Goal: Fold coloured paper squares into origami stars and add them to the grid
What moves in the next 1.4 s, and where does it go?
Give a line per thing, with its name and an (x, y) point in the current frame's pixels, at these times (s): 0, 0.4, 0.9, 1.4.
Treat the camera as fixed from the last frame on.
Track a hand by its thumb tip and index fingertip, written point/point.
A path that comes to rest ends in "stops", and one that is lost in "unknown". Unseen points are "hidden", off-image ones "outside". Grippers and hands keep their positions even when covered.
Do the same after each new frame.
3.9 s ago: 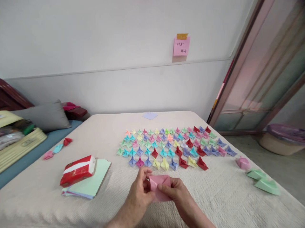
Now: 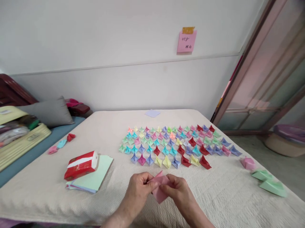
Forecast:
pink folded origami paper: (160, 188) (161, 188) (165, 192) (166, 191)
left hand: (159, 182)/(156, 190) (159, 183)/(162, 186) (157, 185)/(165, 185) (157, 188)/(169, 191)
right hand: (161, 186)/(168, 192) (161, 184)/(165, 189) (170, 192)/(167, 185) (172, 189)/(169, 190)

